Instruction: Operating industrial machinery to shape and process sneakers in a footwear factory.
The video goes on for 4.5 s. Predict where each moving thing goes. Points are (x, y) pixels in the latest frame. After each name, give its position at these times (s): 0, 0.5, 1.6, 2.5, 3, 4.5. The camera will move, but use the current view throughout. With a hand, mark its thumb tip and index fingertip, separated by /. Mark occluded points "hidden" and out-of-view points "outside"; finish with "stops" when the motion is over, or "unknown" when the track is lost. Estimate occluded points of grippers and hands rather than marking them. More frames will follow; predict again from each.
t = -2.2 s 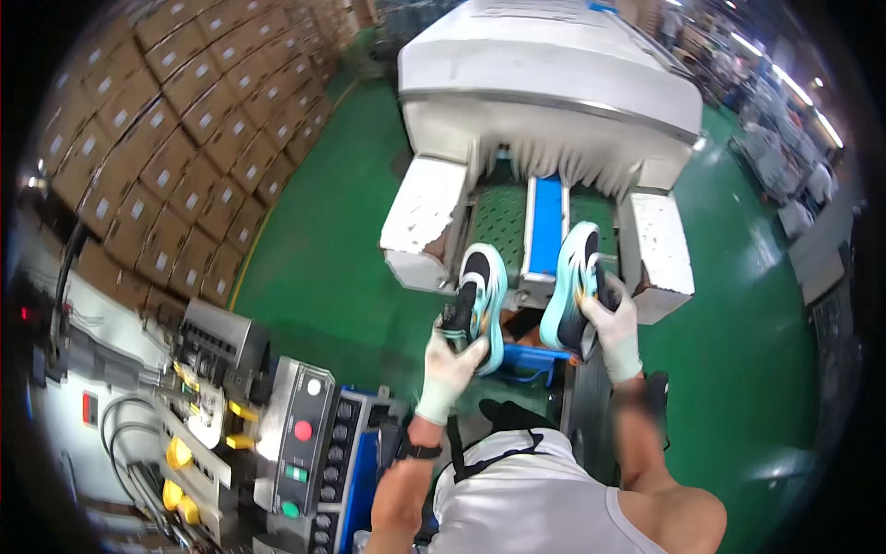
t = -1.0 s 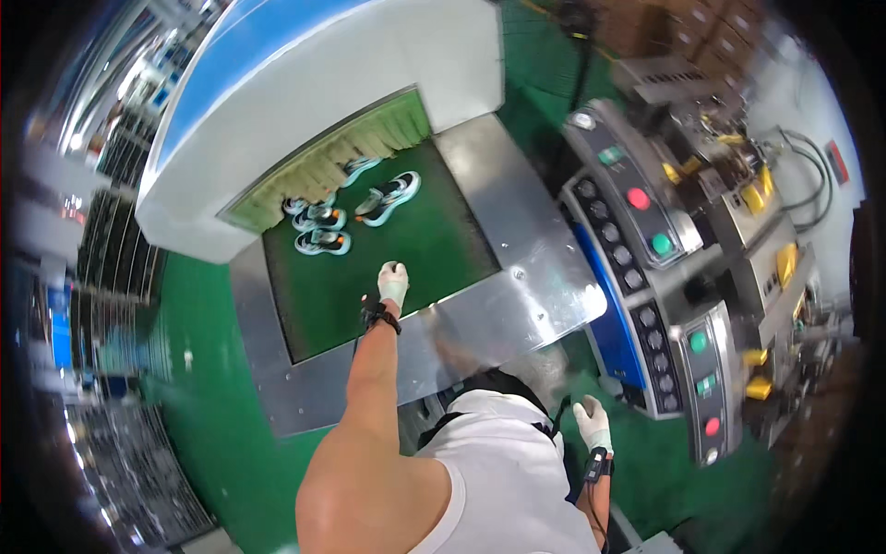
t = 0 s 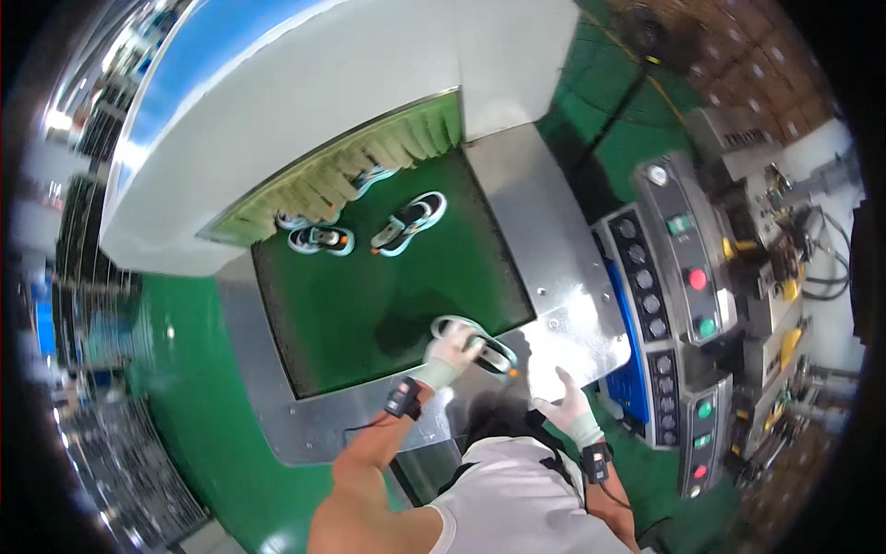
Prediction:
black and turquoise sneaker: hidden (794, 417) (758, 414) (583, 328) (585, 340) (585, 340)
black and turquoise sneaker: (475, 345) (674, 447) (759, 440) (775, 391) stops
black and turquoise sneaker: (408, 223) (408, 223) (408, 223) (408, 223) (417, 230) (727, 402)
left hand: (481, 347)/(478, 338) (729, 433)/(752, 419) (746, 391)/(748, 370) (577, 354)/(562, 330) (446, 221)/(432, 202) (712, 327)/(713, 310)
right hand: (536, 404)/(560, 369) (671, 457)/(667, 451) (759, 457)/(757, 447) (735, 385)/(757, 379) (650, 413)/(659, 402) (732, 439)/(726, 403)

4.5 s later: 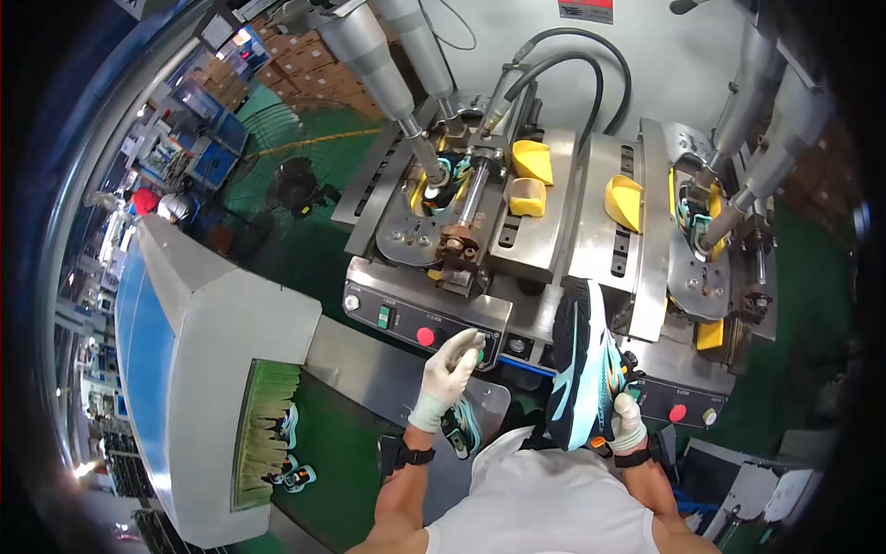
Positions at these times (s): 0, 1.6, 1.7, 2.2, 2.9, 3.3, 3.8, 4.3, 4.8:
black and turquoise sneaker: (461, 427) (461, 427) (461, 427) (461, 427) (461, 427) (461, 427) (454, 415) (604, 498) outside
black and turquoise sneaker: (446, 183) (430, 200) (411, 225) (398, 385) (410, 434) (421, 429) (414, 427) (587, 487) outside
black and turquoise sneaker: (587, 367) (553, 315) (533, 297) (539, 169) (439, 209) (440, 180) stops
left hand: (473, 352)/(472, 331) (430, 212)/(408, 197) (418, 245)/(394, 225) (418, 398)/(398, 393) (439, 438)/(420, 437) (461, 436)/(429, 427) (443, 440)/(429, 432) (555, 488)/(568, 466) (721, 545)/(746, 525)
right hand: (618, 400)/(593, 364) (572, 349)/(573, 319) (553, 323)/(556, 294) (522, 172)/(523, 169) (419, 227)/(427, 203) (508, 358)/(500, 322) (461, 421)/(478, 408) (603, 505)/(609, 495) outside

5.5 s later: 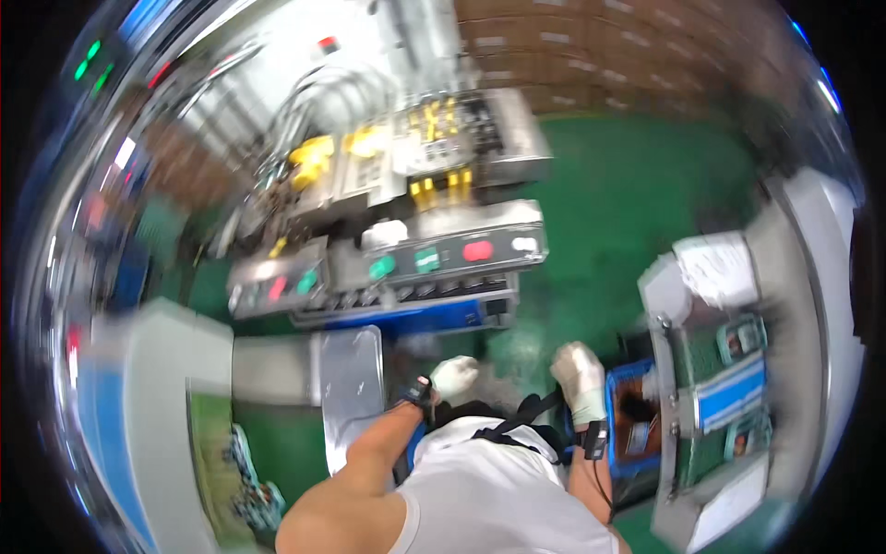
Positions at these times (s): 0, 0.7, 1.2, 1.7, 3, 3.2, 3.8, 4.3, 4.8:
black and turquoise sneaker: (373, 109) (373, 109) (373, 109) (373, 109) (380, 300) (343, 364) (344, 364) (347, 371) (347, 371)
black and turquoise sneaker: (263, 507) (268, 512) (291, 476) (376, 335) (457, 163) (449, 161) (481, 133) stops
black and turquoise sneaker: (244, 463) (244, 463) (244, 463) (244, 463) (244, 463) (244, 463) (244, 463) (250, 462) (311, 434)
left hand: (474, 372)/(476, 363) (282, 509)/(275, 524) (305, 474)/(305, 474) (374, 295)/(369, 268) (347, 329)/(349, 323) (336, 396)/(330, 393) (376, 370)/(357, 372) (254, 460)/(243, 461) (318, 437)/(315, 440)
right hand: (580, 351)/(572, 346) (404, 351)/(405, 365) (337, 427)/(350, 412) (382, 331)/(392, 317) (453, 156)/(462, 156) (439, 161)/(451, 163) (404, 275)/(410, 241) (447, 316)/(464, 301) (410, 358)/(421, 351)

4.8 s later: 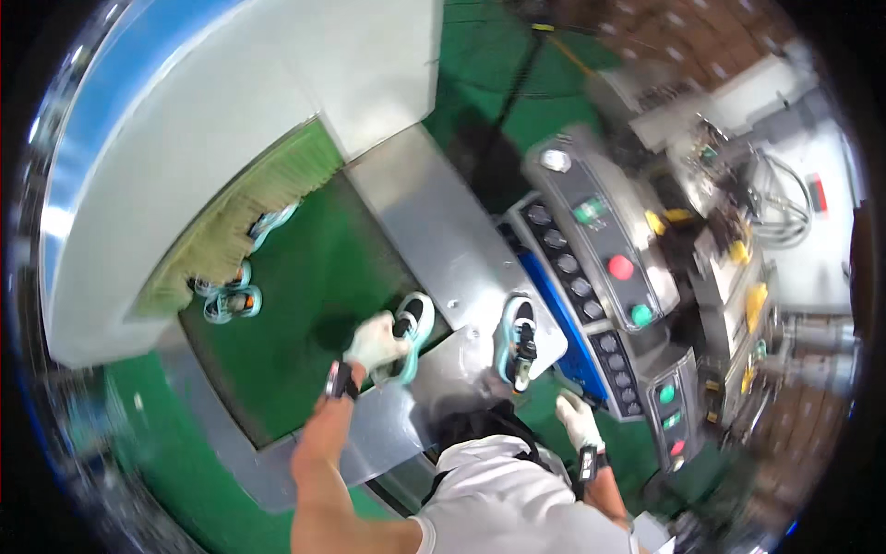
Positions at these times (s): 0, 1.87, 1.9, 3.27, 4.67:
black and turquoise sneaker: hidden (721, 185) (715, 182) (487, 312) (456, 334)
black and turquoise sneaker: (406, 337) (709, 366) (711, 364) (639, 171) (672, 164)
left hand: (406, 344)/(392, 331) (672, 180)/(670, 151) (668, 175)/(666, 147) (484, 321)/(459, 306) (465, 365)/(440, 340)
right hand: (560, 401)/(560, 394) (705, 397)/(695, 366) (706, 398)/(696, 367) (654, 168)/(657, 174) (507, 342)/(524, 335)

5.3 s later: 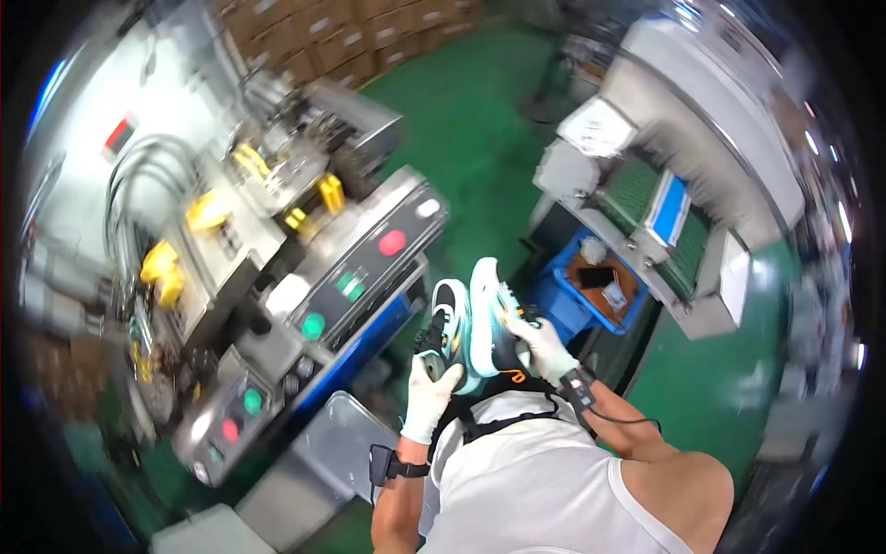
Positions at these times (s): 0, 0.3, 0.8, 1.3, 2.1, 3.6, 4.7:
black and turquoise sneaker: (497, 321) (674, 250) (704, 227) (656, 178) hidden hidden hidden
black and turquoise sneaker: (447, 332) (644, 207) (680, 155) hidden hidden (616, 97) hidden
black and turquoise sneaker: hidden hidden hidden hidden hidden (292, 184) (341, 460)
black and turquoise sneaker: outside outside outside outside outside (411, 183) (267, 192)
left hand: (453, 372)/(433, 360) (585, 261)/(569, 232) (635, 185)/(624, 160) (367, 421)/(360, 423) outside (287, 184)/(278, 191) (369, 451)/(355, 463)
right hand: (506, 327)/(499, 324) (674, 266)/(672, 263) (693, 216)/(707, 226) (467, 294)/(453, 305) (359, 416)/(372, 424) (467, 238)/(457, 240) (286, 200)/(285, 185)

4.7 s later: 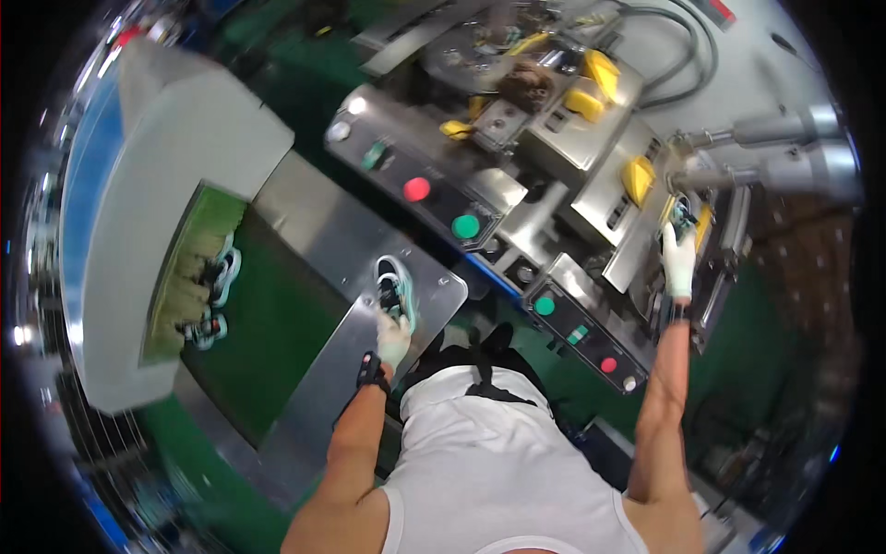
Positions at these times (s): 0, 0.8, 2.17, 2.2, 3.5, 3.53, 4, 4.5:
black and turquoise sneaker: hidden hidden (531, 37) (531, 37) (502, 76) (499, 77) (395, 168) (350, 300)
black and turquoise sneaker: (681, 222) hidden (735, 224) (735, 224) (735, 224) (735, 224) (735, 224) hidden
black and turquoise sneaker: (221, 270) (235, 264) (602, 286) (605, 284) (614, 260) (611, 254) (509, 83) (549, 93)
left hand: (406, 317)/(389, 298) (239, 271)/(232, 262) (476, 243)/(485, 221) (478, 234)/(486, 214) (484, 62)/(473, 68) (477, 60)/(468, 70) (356, 186)/(358, 176) (354, 341)/(338, 328)
right hand: (668, 233)/(681, 227) (545, 384)/(565, 375) (609, 329)/(586, 292) (615, 332)/(593, 294) (628, 306)/(616, 268) (626, 300)/(616, 264) (529, 80)/(518, 80) (526, 85)/(528, 92)

